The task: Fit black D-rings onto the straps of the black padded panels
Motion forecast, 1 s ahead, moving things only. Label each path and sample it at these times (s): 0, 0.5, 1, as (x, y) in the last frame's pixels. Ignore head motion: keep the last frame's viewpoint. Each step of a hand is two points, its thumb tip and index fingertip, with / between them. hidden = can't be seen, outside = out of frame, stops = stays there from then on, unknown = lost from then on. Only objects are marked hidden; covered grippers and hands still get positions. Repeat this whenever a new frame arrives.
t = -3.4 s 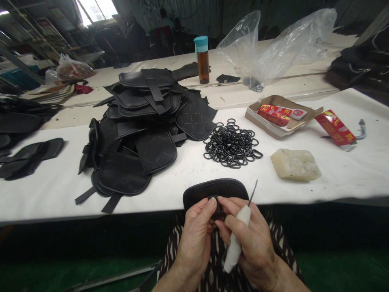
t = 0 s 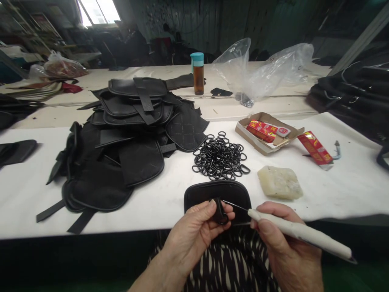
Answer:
white-handled awl: (295, 230) (278, 223) (311, 232)
right hand: (259, 221)/(259, 212) (246, 213)/(247, 210) (267, 217)/(268, 211)

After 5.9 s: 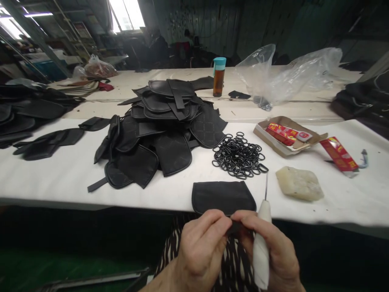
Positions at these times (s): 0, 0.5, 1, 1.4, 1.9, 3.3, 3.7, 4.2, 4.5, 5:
white-handled awl: (263, 239) (278, 233) (246, 173) (247, 173) (247, 177) (251, 180) (233, 243) (241, 241) (242, 222) (241, 220)
black padded panel with strap: (223, 200) (232, 218) (236, 214) (235, 214) (230, 210) (227, 208) (215, 207) (215, 204) stops
black D-ring: hidden hidden hidden (236, 171) (227, 170) (225, 177) (209, 217) (214, 221) (217, 224) hidden
left hand: (221, 229)/(235, 224) (232, 216)/(244, 212) (224, 182)/(229, 183) (226, 182)/(228, 181) (226, 180)/(227, 183) (216, 187)/(216, 199) (211, 198)/(217, 211) (215, 201)/(222, 209) (217, 205)/(222, 213) (211, 207)/(215, 208)
right hand: (242, 234)/(243, 222) (253, 220)/(259, 216) (243, 176)/(235, 170) (241, 172)/(237, 171) (237, 173)/(233, 168) (231, 179)/(237, 174) (221, 230)/(216, 247) (228, 231)/(221, 224) (225, 216)/(230, 213) (225, 215)/(229, 213)

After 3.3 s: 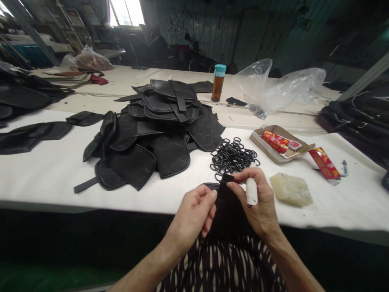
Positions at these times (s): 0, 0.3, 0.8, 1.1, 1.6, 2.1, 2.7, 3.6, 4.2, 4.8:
white-handled awl: (252, 185) (235, 248) (242, 246) (241, 227) (240, 225) (241, 225) (238, 225) (258, 220) (258, 222) (307, 264)
black padded panel with strap: (227, 213) (216, 211) (215, 208) (215, 207) (216, 208) (215, 208) (216, 209) (220, 216) (220, 216) (223, 217)
black D-ring: (226, 182) (210, 222) (214, 225) (216, 228) hidden hidden hidden (217, 240) (219, 239) (221, 233)
left hand: (217, 191)/(216, 203) (211, 202)/(217, 215) (215, 205)/(222, 213) (217, 209)/(222, 217) (211, 211)/(214, 212) (220, 218)/(223, 222) (220, 216)/(222, 226) (220, 216)/(223, 225) (218, 216)/(222, 221) (216, 216)/(221, 220)
right hand: (231, 184)/(238, 179) (222, 235)/(217, 252) (228, 236)/(223, 228) (225, 221)/(229, 218) (224, 219)/(228, 218) (225, 219)/(230, 218) (224, 218)/(229, 220) (239, 209)/(243, 208) (239, 210)/(244, 209) (298, 281)/(266, 247)

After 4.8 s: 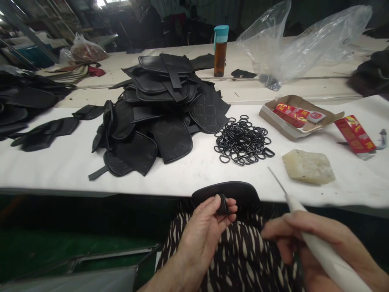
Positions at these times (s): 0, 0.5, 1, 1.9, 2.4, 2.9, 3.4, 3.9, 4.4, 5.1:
white-handled awl: (319, 247) (284, 254) (282, 252) (253, 272) (246, 249) (240, 230) (245, 235) (299, 248) (293, 217) (272, 165)
black padded panel with strap: (226, 197) (225, 197) (225, 196) (225, 195) (223, 198) (222, 198) (220, 198) (221, 204) (223, 195) (220, 175)
left hand: (219, 197)/(224, 200) (219, 196)/(225, 202) (217, 196)/(224, 201) (217, 195)/(219, 202) (217, 195)/(219, 203) (215, 197)/(216, 200) (220, 199)/(222, 206) (220, 208)/(224, 215) (228, 203)/(237, 207) (228, 185)/(238, 183)
right hand: (307, 264)/(270, 227) (268, 256)/(259, 225) (254, 235)/(244, 223) (248, 263)/(242, 273) unknown

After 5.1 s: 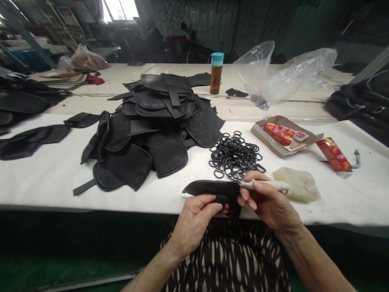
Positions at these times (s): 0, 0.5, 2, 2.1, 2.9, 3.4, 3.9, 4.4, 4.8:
white-handled awl: (264, 186) (274, 181) (269, 190) (269, 189) (268, 185) (353, 195) outside (349, 185) outside
black padded panel with strap: (216, 193) (220, 182) (218, 180) (218, 180) (217, 178) (221, 179) (216, 173) stops
left hand: (224, 203)/(233, 202) (223, 190)/(230, 194) (220, 186)/(227, 192) (221, 186)/(227, 192) (220, 183)/(225, 192) (221, 182)/(224, 191) (222, 178)/(218, 178) (220, 177)/(220, 178) (222, 176)/(225, 178)
right hand: (255, 184)/(248, 182) (258, 181)/(256, 184) (246, 189)/(246, 192) (245, 188)/(246, 191) (244, 182)/(245, 184) (325, 181)/(320, 188) (347, 173)/(349, 190) (317, 172)/(319, 185) (336, 177)/(339, 190)

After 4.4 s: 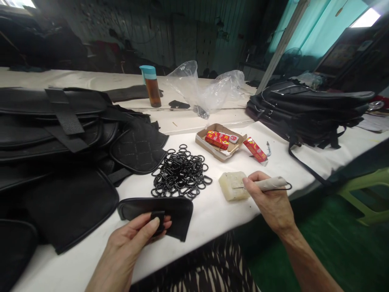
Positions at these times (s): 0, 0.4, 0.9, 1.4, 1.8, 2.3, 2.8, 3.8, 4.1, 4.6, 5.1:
white-handled awl: (266, 185) (289, 196) (204, 216) (199, 209) (197, 207) (199, 205) (202, 198) (197, 236) (189, 253) (183, 271) (162, 277)
black padded panel with strap: (157, 214) (157, 216) (154, 221) (152, 221) (152, 220) (152, 219) (151, 219) (142, 217) (141, 216) (137, 222) (140, 221)
black D-ring: hidden hidden hidden hidden hidden hidden hidden (139, 242) (135, 243) (132, 245) (136, 248)
left hand: (161, 218)/(164, 216) (160, 218)/(168, 216) (155, 230)/(164, 232) (153, 234)/(161, 238) (154, 232)/(164, 232) (154, 229)/(165, 228) (150, 226)/(160, 229) (140, 228)/(149, 227) (139, 225)/(144, 229) (137, 224)/(143, 230) (139, 228)/(145, 240)
right hand: (245, 179)/(250, 190) (255, 183)/(261, 193) (188, 214)/(189, 218) (181, 208)/(184, 211) (179, 208)/(183, 210) (177, 209)/(181, 211) (177, 204)/(185, 207) (169, 238)/(173, 227) (163, 249)/(159, 247) (170, 269)/(152, 269) (158, 253)/(139, 258)

